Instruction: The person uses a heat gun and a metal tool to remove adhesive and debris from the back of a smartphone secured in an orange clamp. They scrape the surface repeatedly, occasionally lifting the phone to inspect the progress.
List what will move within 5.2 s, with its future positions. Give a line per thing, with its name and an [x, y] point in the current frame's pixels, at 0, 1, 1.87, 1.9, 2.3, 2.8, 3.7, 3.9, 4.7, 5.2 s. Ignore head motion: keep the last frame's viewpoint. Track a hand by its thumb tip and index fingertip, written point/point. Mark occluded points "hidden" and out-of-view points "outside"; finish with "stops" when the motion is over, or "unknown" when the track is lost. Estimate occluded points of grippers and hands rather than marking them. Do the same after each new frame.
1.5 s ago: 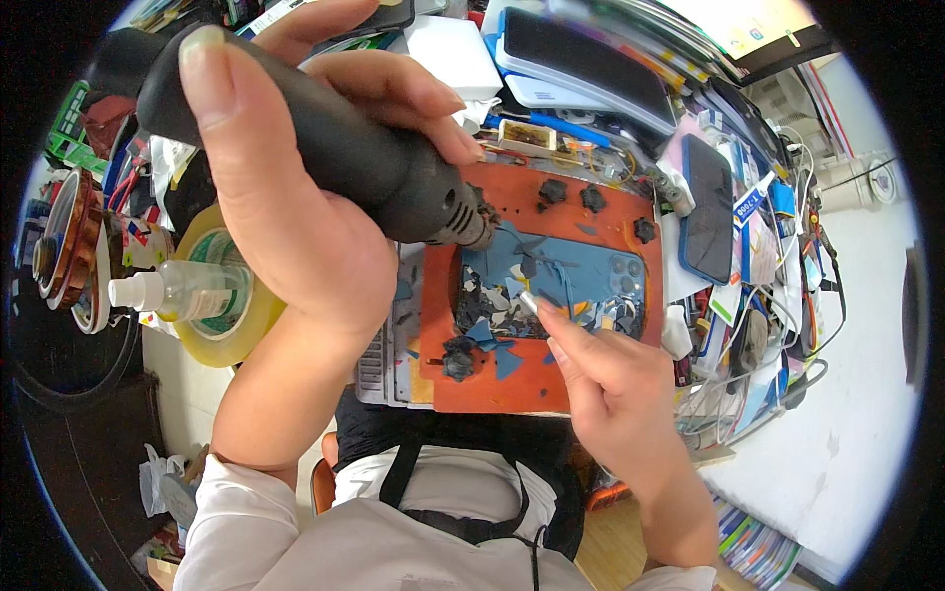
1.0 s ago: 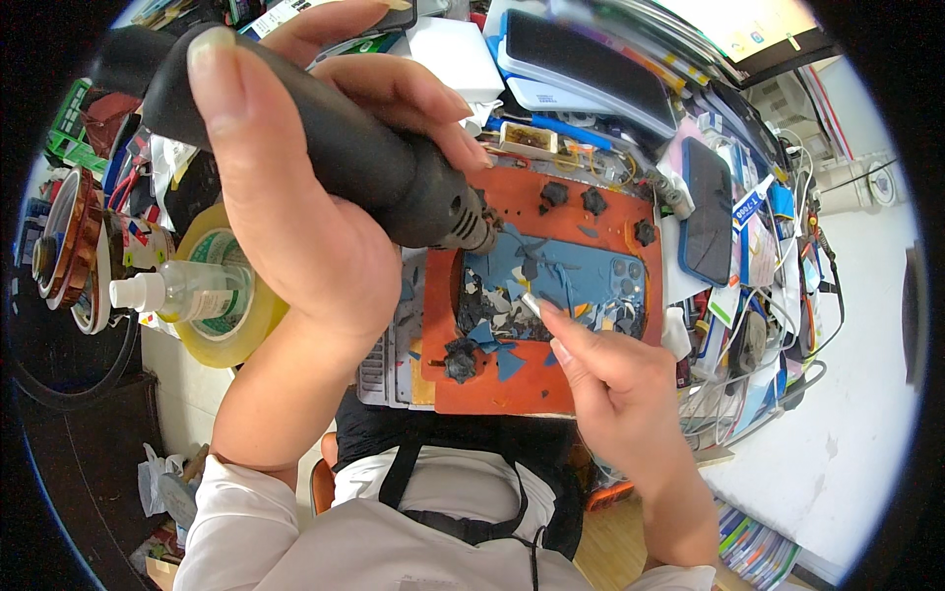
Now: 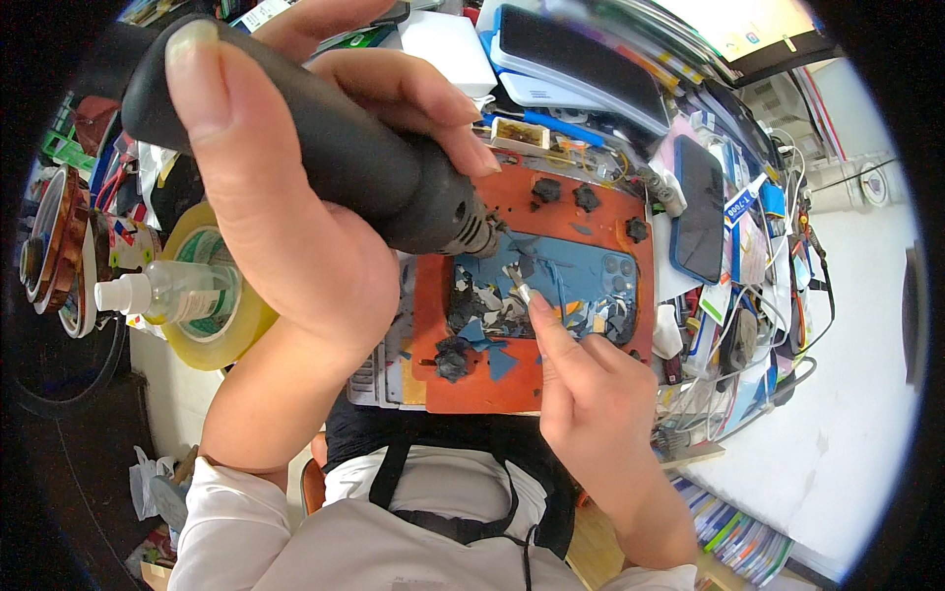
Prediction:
black heat gun: [337, 151] [330, 137] [324, 154] [323, 155] [332, 152] [312, 159] [308, 159] [310, 162] [299, 164] [310, 165]
metal scraping knife: [526, 294] [534, 290] [518, 284] [518, 284] [517, 282] [515, 274] [523, 289] [520, 289] [508, 308] [519, 305]
left hand: [93, 179]/outside [102, 162]/outside [87, 196]/outside [90, 188]/outside [87, 247]/outside [126, 139]/outside [110, 151]/outside [99, 144]/outside [94, 159]/outside [103, 137]/outside
right hand: [559, 361]/[536, 303] [560, 342]/[548, 294] [543, 364]/[528, 292] [543, 364]/[528, 290] [562, 352]/[529, 292] [558, 338]/[529, 287] [590, 336]/[536, 297] [588, 333]/[532, 296] [569, 362]/[523, 309] [593, 353]/[538, 307]

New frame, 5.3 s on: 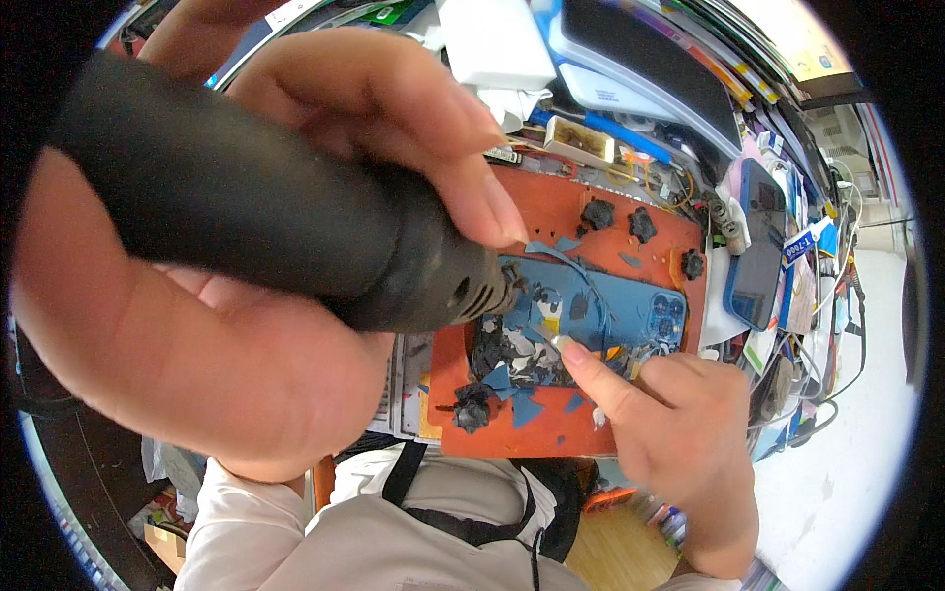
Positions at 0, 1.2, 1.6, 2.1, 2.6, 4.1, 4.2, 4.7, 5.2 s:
black heat gun: [281, 216] [287, 218] [288, 222] [312, 197] [321, 188] [285, 173] [284, 171] [264, 179] [229, 202]
metal scraping knife: [557, 343] [552, 324] [549, 318] [539, 360] [542, 328] [525, 328] [525, 325] [523, 321] [516, 318]
right hand: [627, 406]/[577, 353] [624, 392]/[575, 343] [633, 364]/[576, 332] [588, 410]/[555, 367] [591, 394]/[551, 342] [571, 391]/[536, 343] [568, 386]/[534, 339] [562, 393]/[529, 325] [549, 386]/[522, 328]

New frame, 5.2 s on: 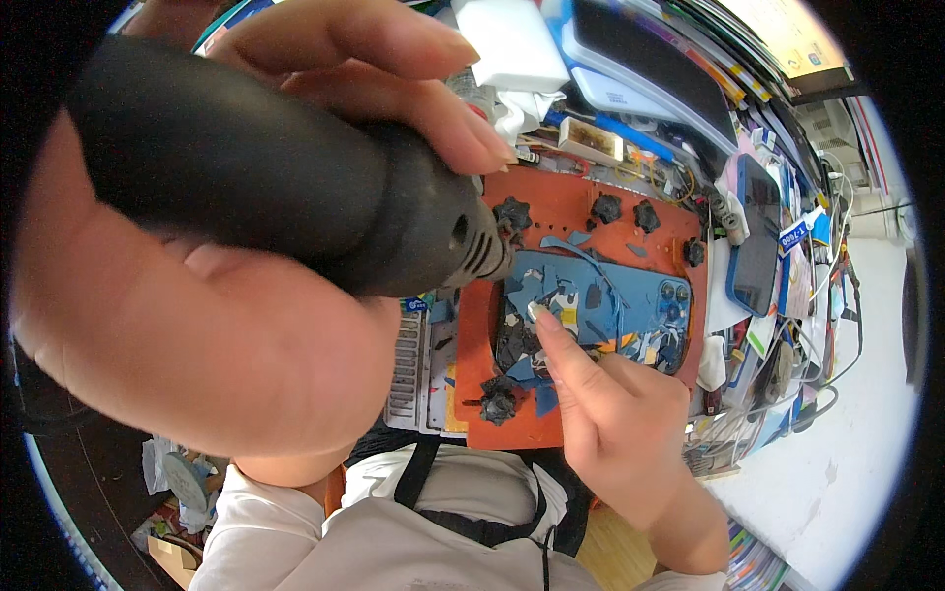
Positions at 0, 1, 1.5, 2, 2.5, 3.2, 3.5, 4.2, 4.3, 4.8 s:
black heat gun: [281, 180] [265, 192] [284, 188] [302, 186] [315, 177] [307, 172] [307, 181] [350, 176] stops
metal scraping knife: [534, 310] [514, 330] [509, 312] [545, 319] [543, 309] [525, 318] [549, 326] [563, 313] [562, 309] [557, 304]
right hand: [568, 375]/[542, 318] [555, 400]/[537, 350] [550, 384]/[525, 329] [581, 382]/[562, 334] [583, 375]/[556, 328] [571, 384]/[543, 329] [584, 387]/[568, 338] [599, 381]/[578, 325] [596, 381]/[575, 324] [587, 375]/[567, 316]

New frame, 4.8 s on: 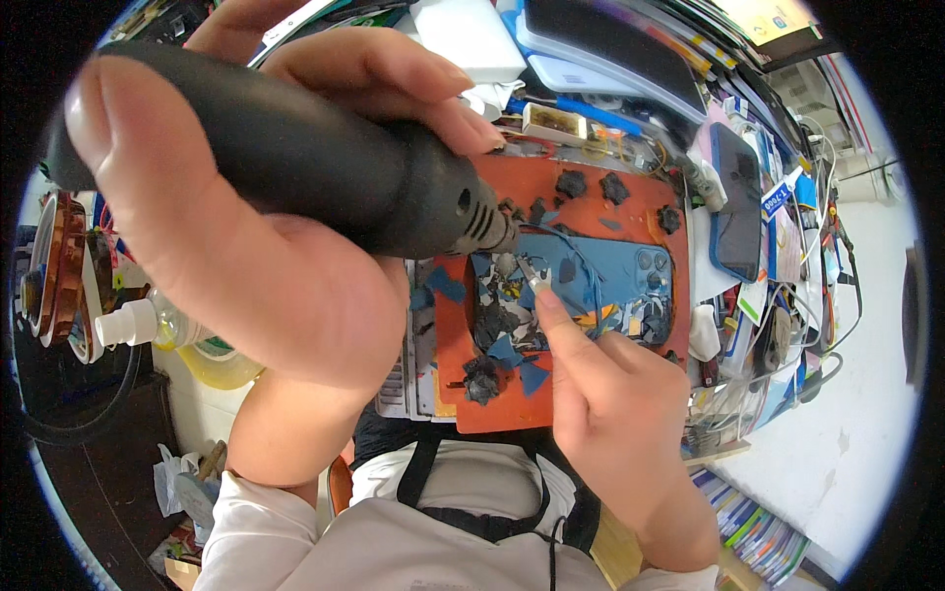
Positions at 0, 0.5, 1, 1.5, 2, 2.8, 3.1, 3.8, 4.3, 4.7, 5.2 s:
black heat gun: [310, 163] [299, 157] [258, 168] [197, 358] [267, 220] [324, 192] [332, 186] [357, 186] [337, 182] [347, 178] [340, 185]
metal scraping knife: [536, 284] [531, 275] [522, 263] [550, 295] [537, 273] [558, 289] [552, 289] stops
left hand: [55, 222]/outside [31, 265]/outside [44, 263]/outside unknown
right hand: [573, 352]/[546, 294] [565, 350]/[535, 284] [544, 342]/[530, 270] [579, 364]/[561, 302] [562, 367]/[550, 293] [574, 375]/[562, 289] [585, 363]/[563, 302] [556, 382]/[564, 299] [563, 384]/[567, 299] [562, 384]/[558, 305] [568, 369]/[559, 299]

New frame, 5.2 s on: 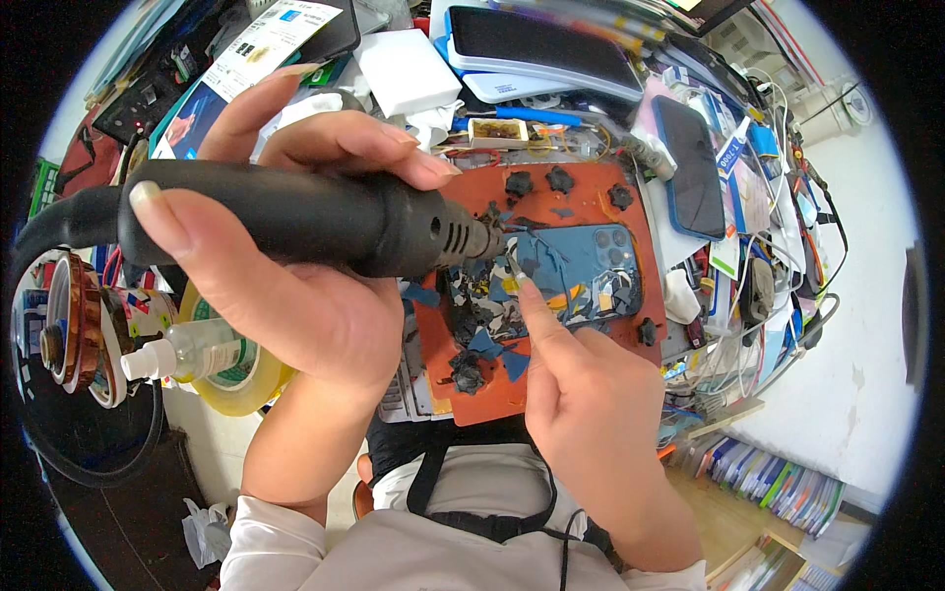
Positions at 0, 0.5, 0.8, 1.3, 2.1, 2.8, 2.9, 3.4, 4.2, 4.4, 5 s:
black heat gun: [310, 220] [302, 216] [297, 210] [292, 218] [303, 210] [294, 220] [296, 225] [286, 232] [238, 335] [240, 472] [106, 517]
metal scraping knife: [520, 276] [513, 260] [513, 271] [526, 272] [522, 257] [523, 297] [517, 284] [501, 260] [522, 283] [508, 277] outside
left hand: [129, 258]/[293, 71] [114, 291]/[259, 77] [100, 321]/[227, 85] [93, 350]/[209, 92] [118, 309]/[253, 82] [102, 339]/[216, 94] [117, 369]/[205, 111] [105, 374]/[194, 114] [87, 496]/[81, 219] unknown
right hand: [550, 353]/[527, 289] [555, 327]/[522, 273] [555, 339]/[523, 280] [559, 351]/[532, 281] [560, 333]/[536, 270] [568, 355]/[535, 301] [563, 350]/[530, 295] [547, 348]/[515, 276] [560, 343]/[533, 294] [555, 345]/[527, 300] outside

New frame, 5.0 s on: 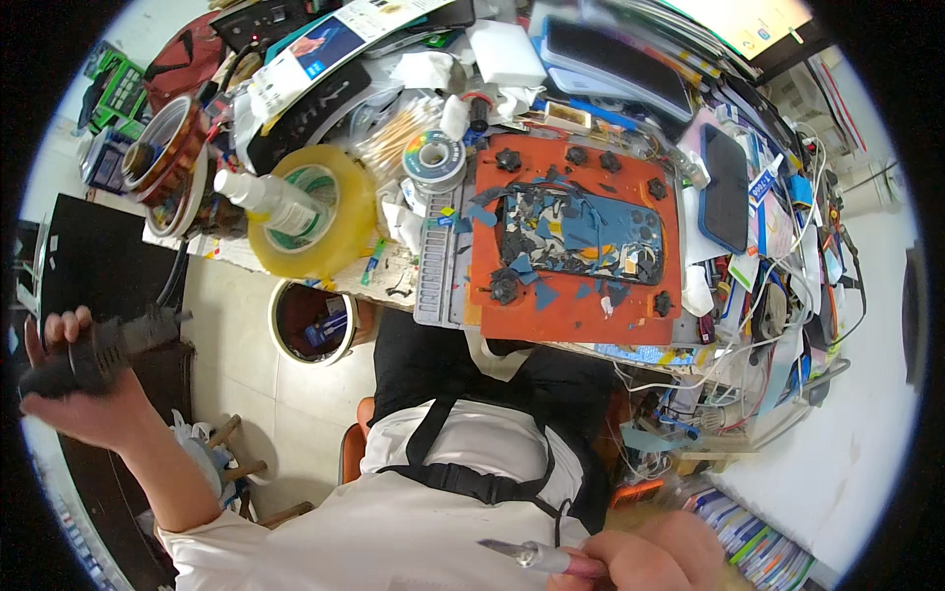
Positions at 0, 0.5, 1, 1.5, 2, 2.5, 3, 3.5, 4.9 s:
black heat gun: [100, 352] hidden [157, 55] [193, 39] [193, 55] stops
metal scraping knife: [546, 558] [646, 382] [664, 207] [647, 76] [623, 2] [712, 279] [692, 249] [691, 264] hidden
orange clamp with blue smartphone: [576, 236] [576, 236] [576, 236] [576, 236] [576, 236] [576, 236] [576, 236] [576, 236] [535, 330]
right hand: [552, 536]/outside [614, 413]/[640, 354] [290, 11]/outside [269, 8]/[240, 3] [600, 8]/outside [709, 292]/[717, 256] [706, 274]/[707, 236] [701, 280]/[682, 255] [680, 387]/[634, 333]

